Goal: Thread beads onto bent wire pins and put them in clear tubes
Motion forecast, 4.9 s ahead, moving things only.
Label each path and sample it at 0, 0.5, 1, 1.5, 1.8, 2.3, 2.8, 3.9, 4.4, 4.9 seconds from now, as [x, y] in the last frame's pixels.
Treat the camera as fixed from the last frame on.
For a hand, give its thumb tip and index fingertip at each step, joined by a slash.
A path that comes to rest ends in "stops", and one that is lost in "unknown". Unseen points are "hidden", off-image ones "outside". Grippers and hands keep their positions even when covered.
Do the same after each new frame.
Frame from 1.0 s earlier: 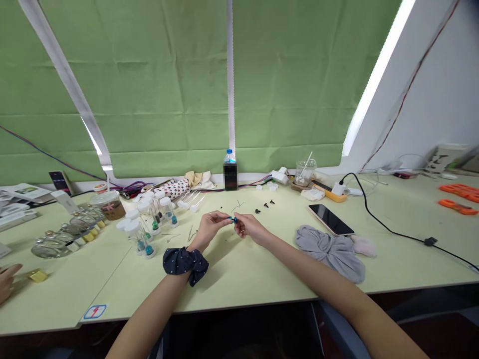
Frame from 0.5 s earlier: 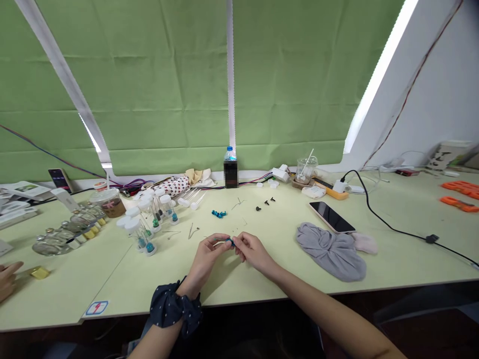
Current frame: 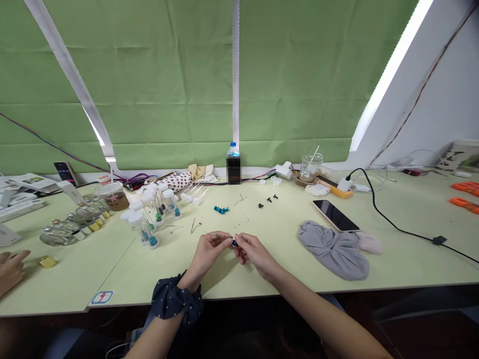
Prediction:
wire pin with teal beads: [234, 243] [233, 247] [233, 249] [227, 247] [229, 249] [233, 248] [236, 236] [245, 232] stops
clear tube with white cap: [200, 198] [200, 198] [200, 198] [200, 198] [200, 198] hidden hidden [242, 233] stops
left hand: [233, 241]/[233, 239] [234, 239]/[234, 244] [234, 242]/[229, 247] [235, 247]/[228, 249] [234, 243]/[233, 239] [212, 201]/[205, 203] [211, 201]/[206, 202] [224, 240]/[233, 241] [226, 243]/[233, 243] [229, 241]/[235, 248]
right hand: [236, 235]/[235, 248] [234, 239]/[234, 251] [231, 252]/[229, 249] [239, 236]/[232, 238] [241, 234]/[235, 241] [243, 233]/[238, 243] [251, 224]/[244, 229] [266, 215]/[260, 220] [267, 214]/[262, 218] [268, 211]/[261, 216]

